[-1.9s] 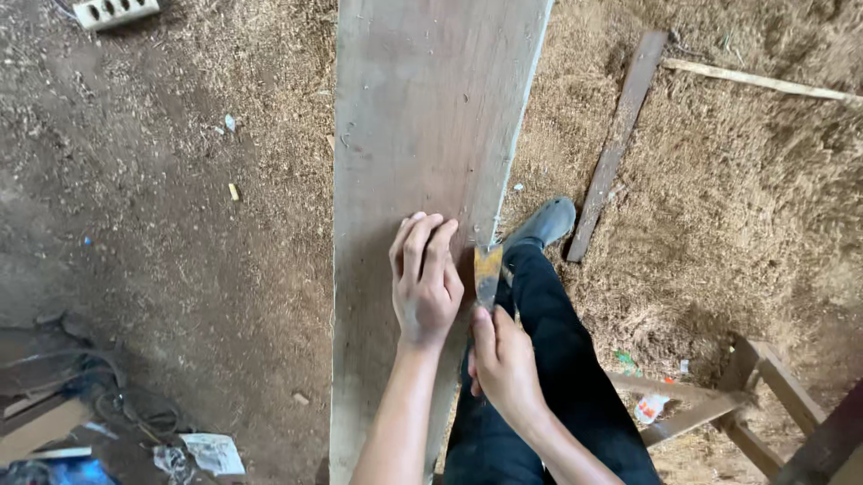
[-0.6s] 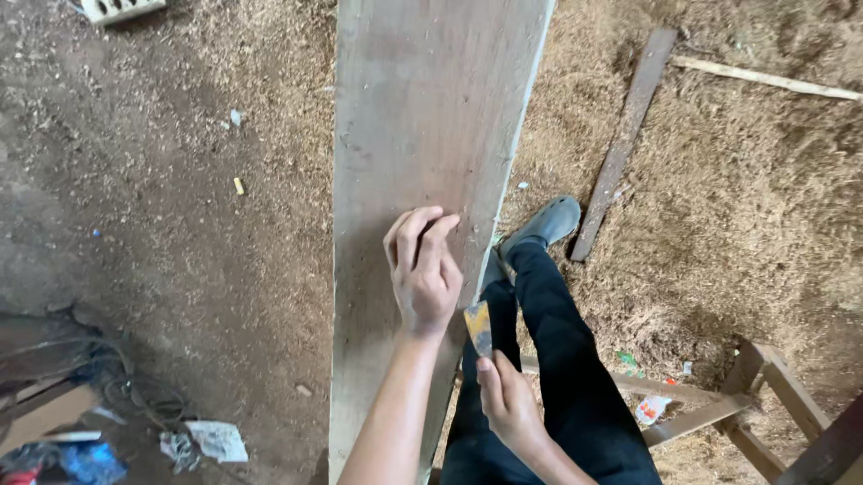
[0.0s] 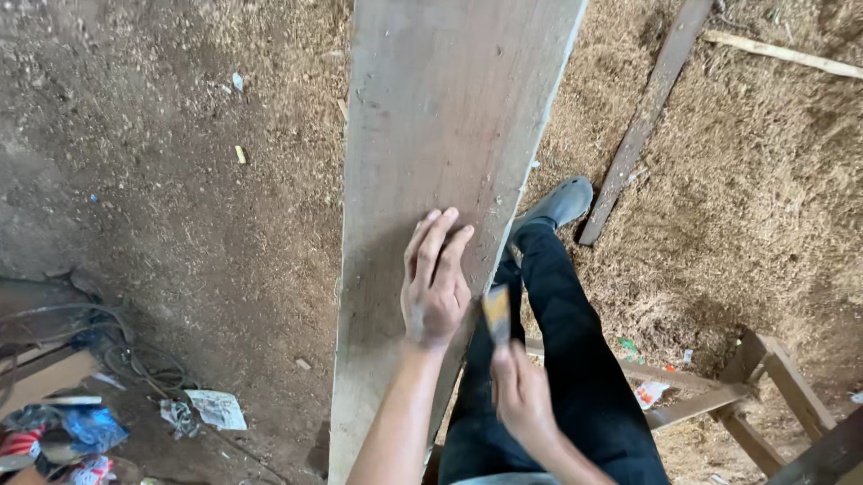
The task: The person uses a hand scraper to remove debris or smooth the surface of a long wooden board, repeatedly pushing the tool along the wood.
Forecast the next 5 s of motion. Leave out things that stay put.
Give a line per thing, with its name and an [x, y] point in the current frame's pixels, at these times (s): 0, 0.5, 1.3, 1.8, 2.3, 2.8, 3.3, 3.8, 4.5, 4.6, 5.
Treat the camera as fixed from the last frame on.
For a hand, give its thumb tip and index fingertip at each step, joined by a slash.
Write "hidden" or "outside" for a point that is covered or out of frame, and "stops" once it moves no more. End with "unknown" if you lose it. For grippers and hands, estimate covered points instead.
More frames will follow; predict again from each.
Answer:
rusty metal hand scraper: [499, 330] [501, 318] [504, 307] [497, 312] [496, 334] [497, 309] [499, 311] [507, 326] [497, 317] [511, 333] [516, 346]
right hand: [493, 346]/[488, 369] [492, 345]/[493, 366] [497, 341]/[492, 365] [493, 338]/[488, 362] [494, 341]/[489, 358] [493, 342]/[488, 359] [477, 354]/[481, 355] [486, 361]/[500, 378] [482, 363]/[497, 382] [487, 367]/[498, 384] [489, 368]/[495, 382]

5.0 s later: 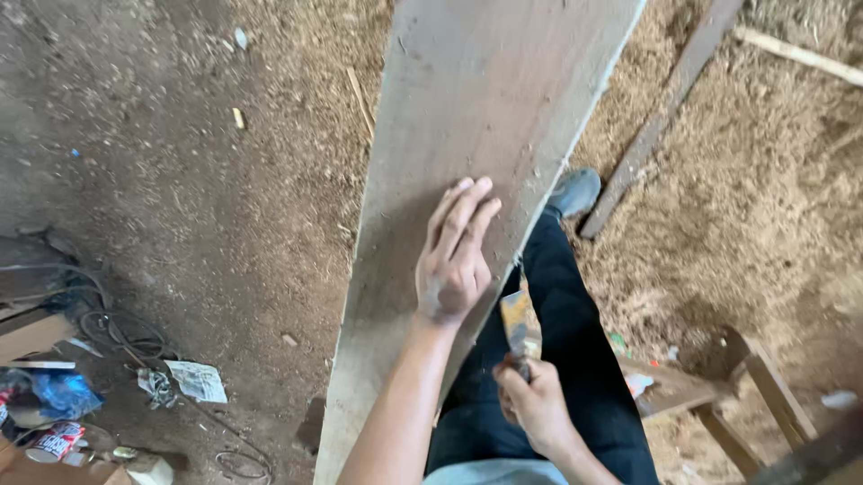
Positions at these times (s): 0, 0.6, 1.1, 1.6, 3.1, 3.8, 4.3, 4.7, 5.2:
rusty metal hand scraper: [522, 337] [550, 314] [591, 304] [522, 272] [519, 259] [513, 270] [519, 249] [524, 246] [550, 267]
right hand: [493, 358]/[499, 371] [515, 353]/[530, 374] [541, 342]/[551, 371] [516, 292]/[505, 320] [512, 276]/[506, 289] [513, 273]/[509, 285] [518, 278]/[512, 292] [515, 270]/[512, 280] [550, 281]/[532, 314]

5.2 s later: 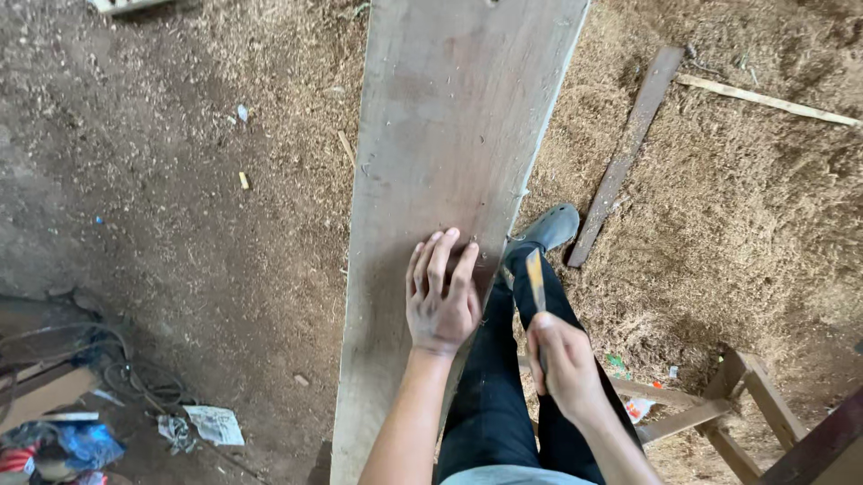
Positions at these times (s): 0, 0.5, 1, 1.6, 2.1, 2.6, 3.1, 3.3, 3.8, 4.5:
rusty metal hand scraper: [538, 294] [520, 315] [549, 273] [512, 263] [501, 295] [499, 286] [496, 298] [503, 305] [497, 304] [512, 328]
left hand: [465, 272]/[473, 243] [463, 268]/[470, 241] [463, 269]/[473, 240] [471, 266]/[485, 235] [463, 255]/[473, 236] [459, 259]/[473, 238] [473, 253]/[475, 235] [459, 252]/[476, 236] stops
right hand: [539, 306]/[525, 338] [519, 318]/[506, 343] [546, 296]/[535, 336] [509, 289]/[502, 327] [501, 319]/[501, 338] [499, 314]/[494, 344] [501, 320]/[502, 351] [499, 319]/[495, 350] [496, 331]/[494, 362] [501, 335]/[500, 361]

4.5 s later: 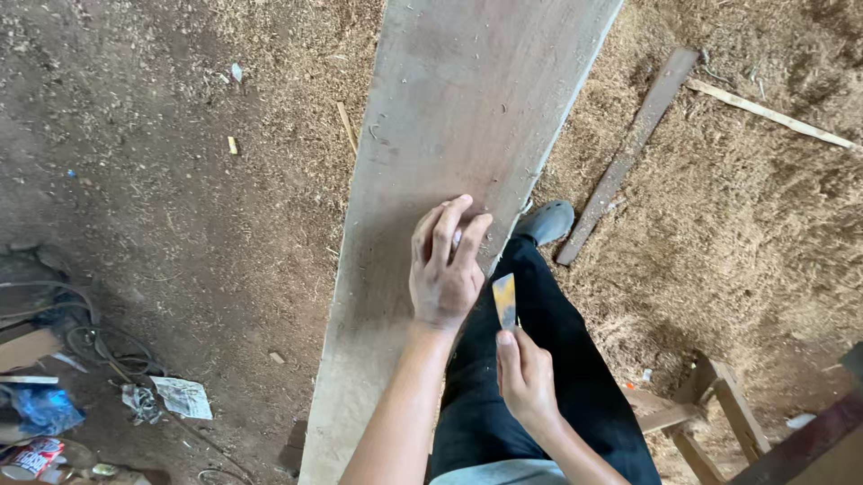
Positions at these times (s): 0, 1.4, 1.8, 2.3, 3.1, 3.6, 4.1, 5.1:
rusty metal hand scraper: [507, 315] [563, 281] [522, 294] [507, 259] [507, 272] [512, 268] [508, 252] [503, 269]
right hand: [497, 322]/[493, 348] [562, 300]/[536, 344] [517, 306]/[509, 352] [509, 282]/[502, 294] [507, 296]/[508, 303] [504, 318]/[498, 330] [503, 291]/[499, 310] [498, 305]/[496, 323]

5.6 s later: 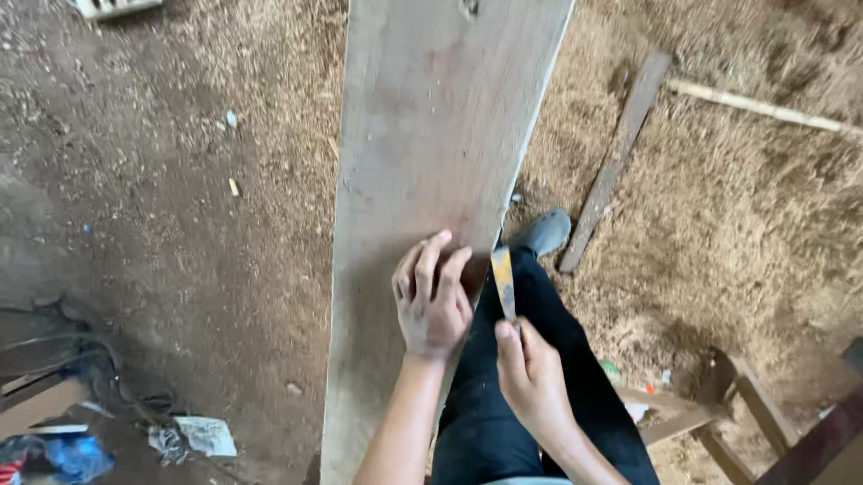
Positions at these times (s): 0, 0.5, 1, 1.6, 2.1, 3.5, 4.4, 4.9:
rusty metal hand scraper: [506, 295] [501, 263] [497, 302] [515, 304] [486, 307] [504, 277] stops
left hand: [451, 267]/[465, 244] [455, 270]/[465, 249] [455, 267]/[465, 245] [455, 265]/[460, 252] [451, 258]/[456, 258] stops
right hand: [504, 305]/[504, 326] [502, 304]/[499, 322] [490, 324]/[489, 338] [502, 343]/[489, 338] [480, 331]/[476, 344] [501, 315]/[490, 339] [503, 308]/[493, 333] [503, 307]/[494, 329]

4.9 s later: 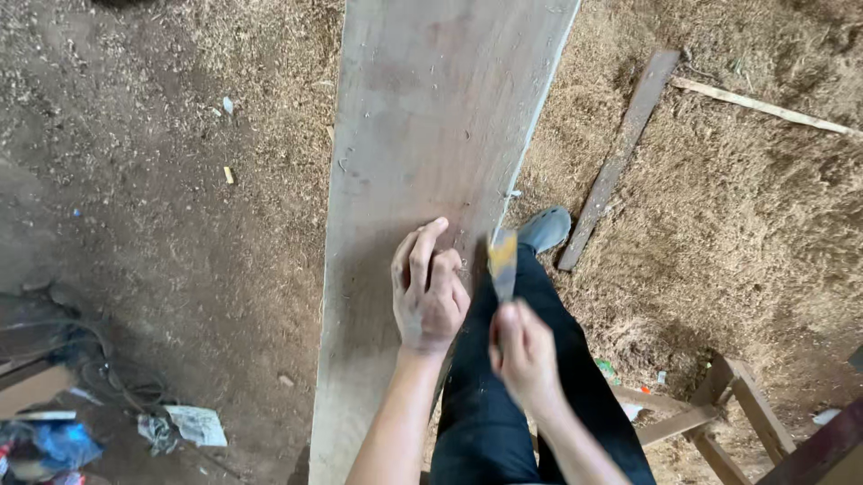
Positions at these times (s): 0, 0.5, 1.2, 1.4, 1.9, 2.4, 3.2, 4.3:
rusty metal hand scraper: [503, 282] [505, 274] [505, 275] [500, 272] [512, 262] [488, 166] [449, 195] [464, 193]
left hand: [446, 255]/[453, 256] [448, 253]/[458, 237] [452, 255]/[462, 230] [455, 254]/[465, 229] [483, 262]/[463, 230] [490, 250]/[472, 228] [478, 250]/[469, 236] [486, 252]/[485, 243]
right hand: [503, 307]/[493, 329] [497, 301]/[489, 328] [507, 297]/[498, 324] [507, 291]/[496, 321] [539, 301]/[537, 329] [499, 220]/[532, 209] [460, 222]/[477, 197] [470, 224]/[486, 198]

